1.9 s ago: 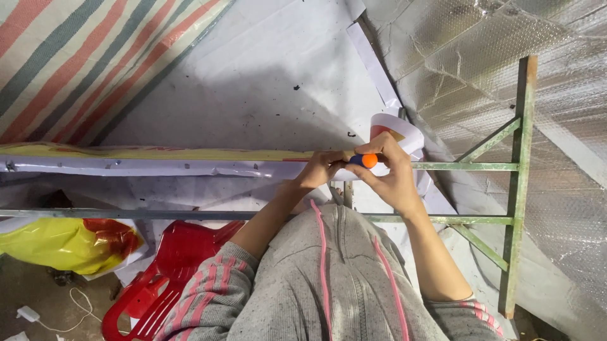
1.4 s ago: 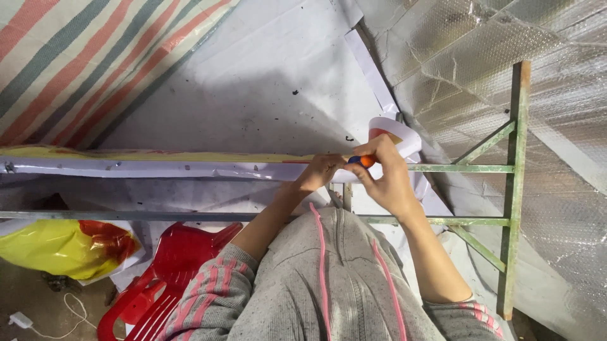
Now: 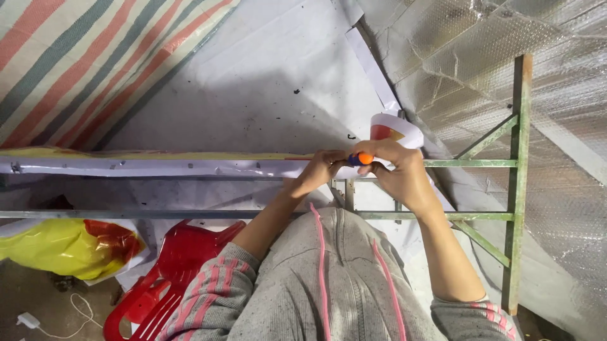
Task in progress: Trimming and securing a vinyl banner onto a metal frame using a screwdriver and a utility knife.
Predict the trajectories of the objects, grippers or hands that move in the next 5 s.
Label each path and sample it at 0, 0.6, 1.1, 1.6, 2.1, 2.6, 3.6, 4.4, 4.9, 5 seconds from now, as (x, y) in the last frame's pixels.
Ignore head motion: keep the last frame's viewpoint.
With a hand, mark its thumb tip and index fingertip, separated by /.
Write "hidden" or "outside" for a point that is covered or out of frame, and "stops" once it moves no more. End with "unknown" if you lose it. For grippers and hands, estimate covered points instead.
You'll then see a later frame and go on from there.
blue and orange screwdriver: (358, 159) (361, 156) (364, 155) (362, 164) (352, 168) (350, 167) (350, 155) (449, 125) (428, 153) (436, 151)
left hand: (348, 160)/(352, 163) (342, 160)/(350, 167) (338, 154)/(346, 145) (340, 166)/(337, 157) (339, 164)/(337, 157) (339, 161)/(334, 159) (333, 161)/(330, 157) (334, 166)/(329, 158) stops
right hand: (358, 165)/(354, 148) (348, 165)/(358, 149) (352, 167)/(371, 148) (349, 170)/(351, 164) (337, 167)/(351, 160) (324, 159)/(336, 171) (333, 160)/(353, 147) (422, 114)/(439, 112) (411, 142)/(422, 143) (419, 140)/(428, 142)

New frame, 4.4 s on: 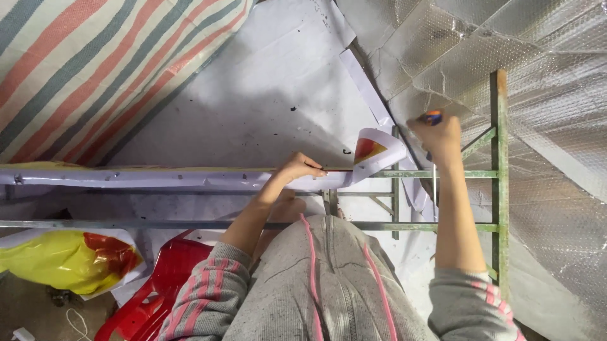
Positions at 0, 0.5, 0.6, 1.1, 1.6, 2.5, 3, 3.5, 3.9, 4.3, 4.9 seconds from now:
blue and orange screwdriver: (433, 133) (418, 160) (425, 158) (441, 168) (443, 176) (429, 174) (425, 162) (423, 163) (419, 162) (420, 178) (426, 172)
yellow vinyl banner with white border: (209, 177) (202, 178) (204, 176) (218, 179) (222, 171) (223, 158) (222, 158) (221, 157) (225, 157) (230, 161) (230, 162)
left hand: (325, 175)/(320, 168) (324, 178)/(320, 170) (325, 177)/(320, 170) (316, 173)/(313, 165) (333, 188)/(348, 155) (341, 166)/(355, 156) (340, 166)/(350, 156) (366, 167)/(382, 153) (374, 162)/(382, 152) (374, 161)/(377, 148) (370, 156)/(371, 148)
right hand: (408, 123)/(424, 121) (401, 150)/(412, 151) (409, 148)/(418, 149) (429, 161)/(432, 165) (432, 160)/(436, 166) (416, 165)/(420, 162) (412, 166)/(418, 159) (412, 168)/(411, 157) (409, 164)/(414, 162) (401, 165)/(413, 163) (414, 167)/(428, 164)

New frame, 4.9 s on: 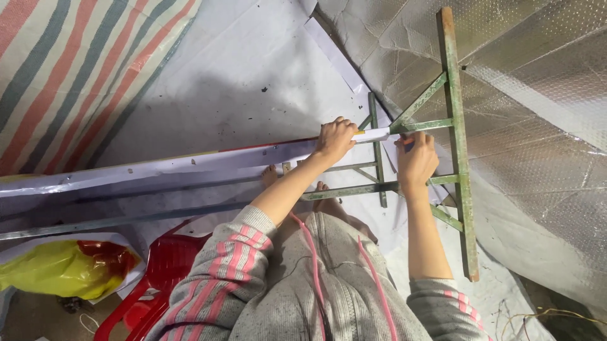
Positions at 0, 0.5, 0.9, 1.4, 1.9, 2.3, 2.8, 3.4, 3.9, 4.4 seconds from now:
blue and orange screwdriver: (409, 150) (401, 149) (403, 149) (419, 147) (434, 153) (400, 166) (401, 167) (412, 187) stops
yellow vinyl banner with white border: (209, 161) (195, 160) (186, 158) (188, 160) (194, 166) (196, 164) (196, 162) (200, 164) (206, 161) (210, 159)
left hand: (352, 140)/(352, 131) (358, 135)/(361, 132) (320, 129)/(320, 121) (331, 141)/(332, 135) (328, 170)/(339, 132) (326, 149)/(336, 135) (325, 146)/(331, 133) (325, 155)/(328, 141) (334, 162)/(337, 147) (337, 163)/(348, 145)
right hand: (396, 146)/(410, 142) (379, 143)/(385, 130) (382, 144)/(388, 131) (397, 142)/(417, 125) (421, 128)/(422, 134) (396, 137)/(401, 144) (394, 138)/(400, 142) (414, 156)/(415, 158) stops

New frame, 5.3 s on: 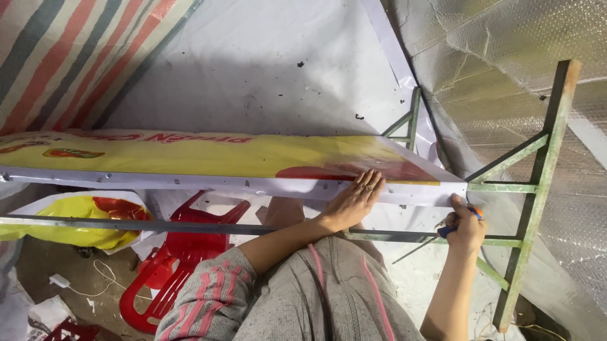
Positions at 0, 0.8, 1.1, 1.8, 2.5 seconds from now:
blue and orange screwdriver: (447, 228) (439, 225) (433, 199) (433, 188) (432, 176)
yellow vinyl banner with white border: (232, 162) (230, 165) (220, 156) (216, 147) (211, 140)
left hand: (372, 193)/(383, 179) (363, 185)/(379, 174) (352, 160)/(358, 154) (352, 144)/(344, 141) (348, 138)/(350, 133)
right hand: (457, 196)/(465, 209) (445, 192)/(449, 200) (439, 165)/(445, 174) (373, 180)/(382, 150) (431, 177)/(440, 180)

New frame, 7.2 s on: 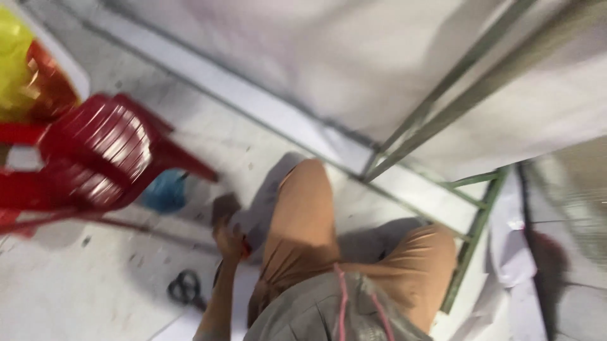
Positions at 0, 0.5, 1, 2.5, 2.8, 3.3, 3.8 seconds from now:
blue and orange screwdriver: (237, 252) outside outside outside outside outside outside
yellow vinyl banner with white border: (351, 66) (274, 26) (307, 16) (330, 47) (329, 47) (334, 53) (334, 53)
left hand: (239, 226)/(228, 218) outside outside outside outside outside outside

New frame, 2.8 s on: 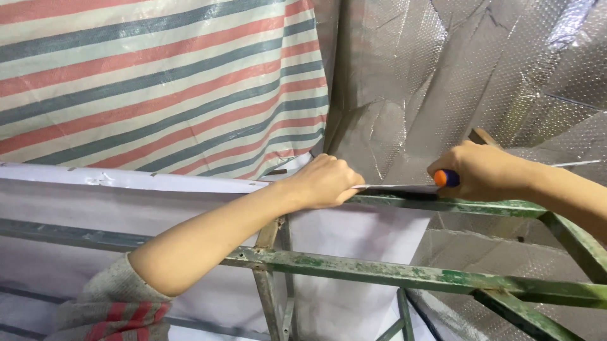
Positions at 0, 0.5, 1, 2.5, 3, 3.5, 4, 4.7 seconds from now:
blue and orange screwdriver: (455, 177) (453, 172) (452, 171) (454, 182) (462, 199) (458, 205) (459, 168) (458, 184)
yellow vinyl banner with white border: (223, 223) (230, 225) (229, 225) (227, 227) (233, 223) stops
left hand: (350, 188)/(344, 190) (346, 190)/(342, 190) (345, 192)/(343, 190) (353, 197)/(346, 193) (348, 189)/(345, 186) (343, 199)/(348, 189) (344, 200)/(347, 188) (351, 200)/(358, 186)
right hand: (441, 192)/(451, 196) (448, 197)/(438, 187) (451, 193)/(447, 189) (463, 211)/(457, 206) (474, 212)/(465, 211) (460, 204)/(459, 212) (447, 198)/(445, 181) (450, 206)/(453, 195)

